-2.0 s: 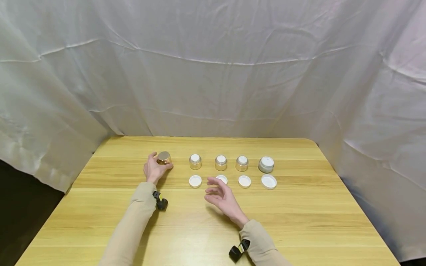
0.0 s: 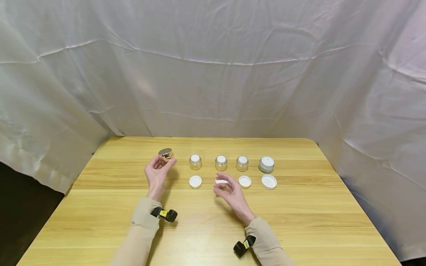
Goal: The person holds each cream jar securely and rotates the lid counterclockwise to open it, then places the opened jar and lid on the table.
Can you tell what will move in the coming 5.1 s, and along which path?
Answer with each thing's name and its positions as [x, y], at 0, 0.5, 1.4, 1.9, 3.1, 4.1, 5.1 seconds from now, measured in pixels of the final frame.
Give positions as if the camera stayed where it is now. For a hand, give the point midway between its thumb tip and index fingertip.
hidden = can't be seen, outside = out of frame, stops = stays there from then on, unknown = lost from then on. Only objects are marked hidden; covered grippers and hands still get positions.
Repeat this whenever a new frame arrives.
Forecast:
small gold cream jar: [167, 157] [171, 162] [196, 172] [204, 178] [211, 186] stops
gold jar lid with white inside: [166, 152] [171, 155] [203, 169] [212, 176] [220, 185] stops
left hand: [172, 157] [175, 158] [202, 172] [210, 179] [216, 187] stops
right hand: [217, 182] [219, 181] [222, 178] [224, 175] [219, 181] [220, 184] [222, 180]

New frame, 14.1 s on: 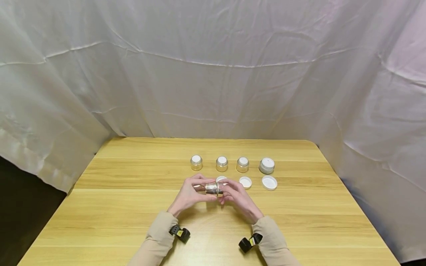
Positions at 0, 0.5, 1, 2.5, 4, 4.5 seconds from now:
small gold cream jar: [211, 189] [210, 188] [209, 184] [179, 162] [163, 160] [166, 161]
gold jar lid with white inside: [220, 189] [222, 188] [222, 185] [200, 204] [167, 184] [167, 183]
left hand: [217, 189] [216, 189] [214, 184] [183, 162] [166, 159] [168, 159]
right hand: [218, 185] [220, 185] [223, 183] [199, 205] [168, 185] [166, 184]

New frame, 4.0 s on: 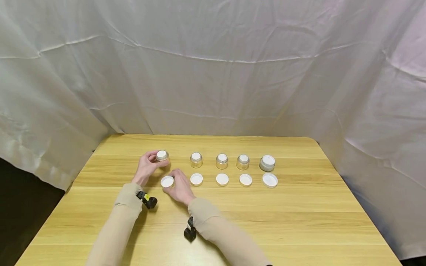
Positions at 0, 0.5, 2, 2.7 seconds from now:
small gold cream jar: [162, 157] [165, 158] [170, 161] [170, 162]
right hand: [168, 183] [166, 182] [201, 194] [243, 183]

